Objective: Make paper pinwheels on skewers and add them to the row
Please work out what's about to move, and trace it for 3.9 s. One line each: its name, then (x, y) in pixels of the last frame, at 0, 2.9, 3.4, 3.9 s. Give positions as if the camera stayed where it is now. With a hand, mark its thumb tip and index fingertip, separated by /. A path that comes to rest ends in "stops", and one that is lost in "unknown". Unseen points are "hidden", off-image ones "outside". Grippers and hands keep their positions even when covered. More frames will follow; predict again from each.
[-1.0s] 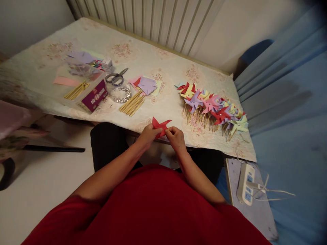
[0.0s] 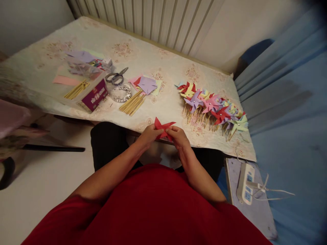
red paper pinwheel: (163, 128) hidden (155, 100) (155, 98)
right hand: (166, 129)/(168, 133) (120, 85)/(118, 87) (159, 120)/(159, 122) (164, 123)/(161, 124)

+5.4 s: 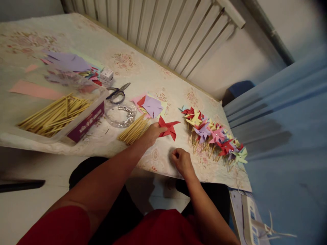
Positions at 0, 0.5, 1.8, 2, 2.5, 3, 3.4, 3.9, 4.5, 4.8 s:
right hand: (174, 153)/(172, 155) (173, 133)/(172, 134) (171, 132)/(170, 135) (171, 132)/(169, 134) (169, 133)/(167, 135) (169, 134)/(168, 136) (169, 134)/(168, 136) (168, 133)/(173, 133) (167, 135)/(169, 138) (168, 136)/(169, 138)

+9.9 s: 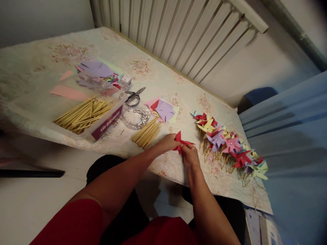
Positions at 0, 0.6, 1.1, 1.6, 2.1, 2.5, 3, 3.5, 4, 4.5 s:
red paper pinwheel: (180, 142) (180, 142) (181, 143) (190, 153) (203, 167) (205, 167) (205, 166) stops
left hand: (180, 145)/(181, 145) (180, 145)/(180, 145) (182, 145)/(179, 145) (171, 147)/(173, 148) (167, 149)/(170, 148) (162, 153)/(164, 147) (160, 152)/(159, 142) (159, 148)/(160, 145) (161, 147)/(160, 145) (172, 154)/(168, 152)
right hand: (179, 144)/(181, 144) (180, 145)/(181, 142) (181, 146)/(182, 143) (192, 154)/(193, 154) (205, 168)/(205, 167) (207, 168)/(207, 166) (207, 168)/(207, 165) stops

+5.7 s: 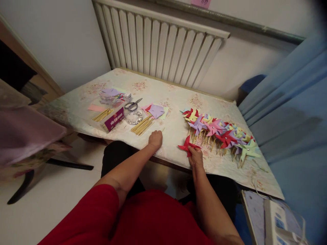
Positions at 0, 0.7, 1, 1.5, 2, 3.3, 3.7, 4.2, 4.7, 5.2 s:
left hand: (158, 137)/(160, 136) (164, 136)/(164, 138) (165, 138)/(166, 134) (165, 138)/(165, 134) (166, 136)/(167, 134) (166, 138)/(166, 136) (166, 137)/(166, 137) (166, 137)/(166, 137) (167, 140)/(169, 137) (168, 140)/(169, 138)

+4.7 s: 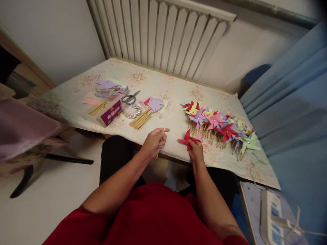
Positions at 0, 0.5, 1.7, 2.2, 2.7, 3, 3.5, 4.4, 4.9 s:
wooden skewer: (160, 142) (161, 143) (161, 144) (161, 143) (161, 144) (160, 144) (160, 134) (159, 124) (158, 125)
left hand: (167, 134)/(169, 131) (168, 134)/(169, 132) (167, 131)/(169, 132) (167, 135)/(169, 131) (167, 136)/(169, 130) (167, 133)/(170, 132) (165, 129)/(168, 125) (165, 118)/(166, 117) (164, 117)/(165, 118)

